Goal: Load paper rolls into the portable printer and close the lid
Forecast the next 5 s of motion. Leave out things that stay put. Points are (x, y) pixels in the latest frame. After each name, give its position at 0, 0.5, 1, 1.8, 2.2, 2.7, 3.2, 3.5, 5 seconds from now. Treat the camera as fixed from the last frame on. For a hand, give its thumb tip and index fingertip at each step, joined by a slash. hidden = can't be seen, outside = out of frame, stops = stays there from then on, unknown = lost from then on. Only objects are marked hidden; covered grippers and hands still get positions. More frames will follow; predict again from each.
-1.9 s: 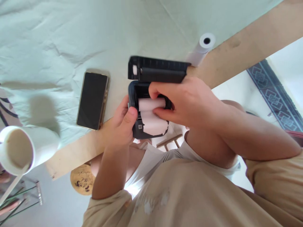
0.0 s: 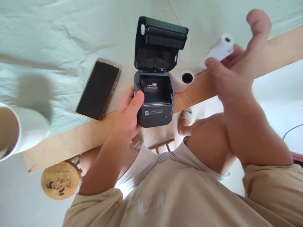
white paper roll with narrow core: (218, 52) (183, 85) (154, 93) (160, 115) (158, 116) (158, 118) (156, 119) (159, 99) (218, 55)
left hand: (138, 87)/(148, 88) (139, 88)/(147, 88) (140, 90)/(147, 87) (154, 107)/(146, 86) (145, 95)/(148, 87) (130, 87)/(147, 87) (133, 87)/(144, 91) (143, 90)/(150, 85) (144, 92)/(150, 89)
right hand: (206, 64)/(243, 17) (174, 101)/(183, 70) (163, 93)/(164, 99) (202, 64)/(190, 55) (159, 102)/(163, 81) (167, 100)/(167, 84) (162, 110)/(161, 89) (189, 82)/(185, 86) (195, 66)/(209, 50)

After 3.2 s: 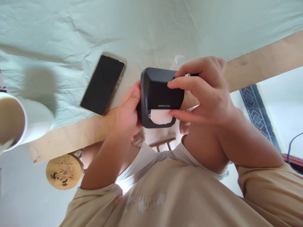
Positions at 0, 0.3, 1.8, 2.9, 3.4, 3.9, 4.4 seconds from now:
white paper roll with narrow core: (161, 116) (165, 95) (232, 50) (213, 79) (207, 88) (213, 82) (218, 66)
left hand: (138, 82)/(149, 87) (149, 85)/(156, 80) (149, 88)/(156, 84) (149, 87)/(156, 83) (149, 87)/(156, 85) (150, 85)/(157, 83) (150, 84)/(157, 84)
right hand: (168, 107)/(168, 84) (200, 78)/(194, 82) (205, 62)/(221, 44) (201, 74)/(197, 62) (219, 89)/(206, 88) (209, 86)/(203, 77) (212, 77)/(210, 58)

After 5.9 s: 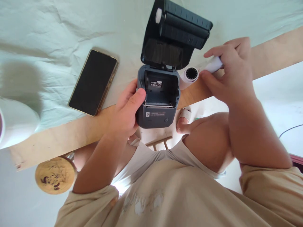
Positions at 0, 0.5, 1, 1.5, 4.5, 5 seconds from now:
thin paper roll with wide black core: (187, 77) (187, 77) (187, 77) (194, 72) (157, 95) (160, 116)
white paper roll with narrow core: (213, 65) (212, 63) (220, 45) stops
left hand: (145, 82)/(152, 81) (144, 83)/(152, 81) (144, 83)/(152, 81) (141, 84)/(152, 80) (153, 104)/(142, 71) (156, 112)/(141, 73)
right hand: (204, 74)/(202, 56) (206, 69)/(204, 53) (222, 63)/(230, 28) (189, 83)/(192, 55) (162, 119)/(165, 115) (198, 77)/(196, 45)

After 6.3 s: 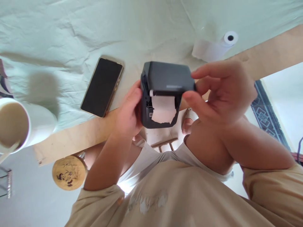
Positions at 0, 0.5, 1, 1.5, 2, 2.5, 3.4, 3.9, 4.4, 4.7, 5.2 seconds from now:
thin paper roll with wide black core: (164, 106) (166, 97) (182, 82) (198, 66) (194, 66) stops
white paper roll with narrow core: (220, 46) (220, 46) (220, 46) (220, 46) (220, 46) (237, 43) (187, 74) (160, 90) (162, 98) (167, 118) (164, 118)
left hand: (140, 86)/(151, 81) (155, 96)/(155, 81) (153, 92)/(154, 82) (150, 92)/(154, 85) (150, 90)/(153, 85) (151, 91)/(154, 85) (151, 92)/(154, 84) (149, 91)/(153, 85) (163, 110)/(152, 81) (163, 110)/(150, 79) (156, 95)/(153, 80)
right hand: (181, 95)/(187, 79) (171, 99)/(166, 95) unknown

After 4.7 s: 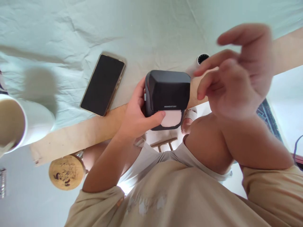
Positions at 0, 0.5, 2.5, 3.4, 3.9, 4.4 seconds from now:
thin paper roll with wide black core: (201, 62) (201, 62) (201, 62) (201, 62) (216, 62) (174, 87)
white paper roll with narrow core: (171, 118) (168, 118) (246, 59) (248, 46) stops
left hand: (167, 110)/(154, 78) (160, 94)/(156, 79) (148, 86)/(154, 78) (151, 85)/(156, 80) (153, 88)/(156, 82) (151, 84)/(154, 79)
right hand: (215, 65)/(212, 50) (166, 105)/(168, 78) (233, 78)/(241, 41) (204, 79)/(213, 46) (210, 66)/(212, 42) (178, 99)/(168, 74)

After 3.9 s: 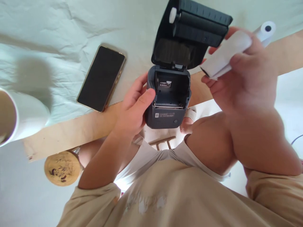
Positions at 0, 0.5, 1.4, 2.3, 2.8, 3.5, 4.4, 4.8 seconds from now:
black portable printer: (168, 95) (166, 93) (166, 93) (168, 96) (168, 100) (169, 100) (169, 101) (175, 99)
thin paper roll with wide black core: (225, 55) (177, 81) (169, 94) (170, 114) (170, 116) (171, 116) (172, 122) (178, 126)
smartphone in clear case: (101, 78) (101, 78) (101, 78) (101, 78) (106, 73) (113, 82) (110, 83) (110, 83)
left hand: (155, 83)/(158, 78) (153, 79)/(156, 74) (167, 104)/(158, 76) (158, 96)/(157, 76) (119, 84)/(109, 65) (111, 100)/(95, 65) unknown
right hand: (215, 62)/(219, 37) (180, 96)/(172, 67) (210, 63)/(223, 21) (169, 102)/(173, 67) (168, 105)/(171, 72) (169, 105)/(172, 72) (169, 113)/(174, 74) (182, 112)/(188, 66)

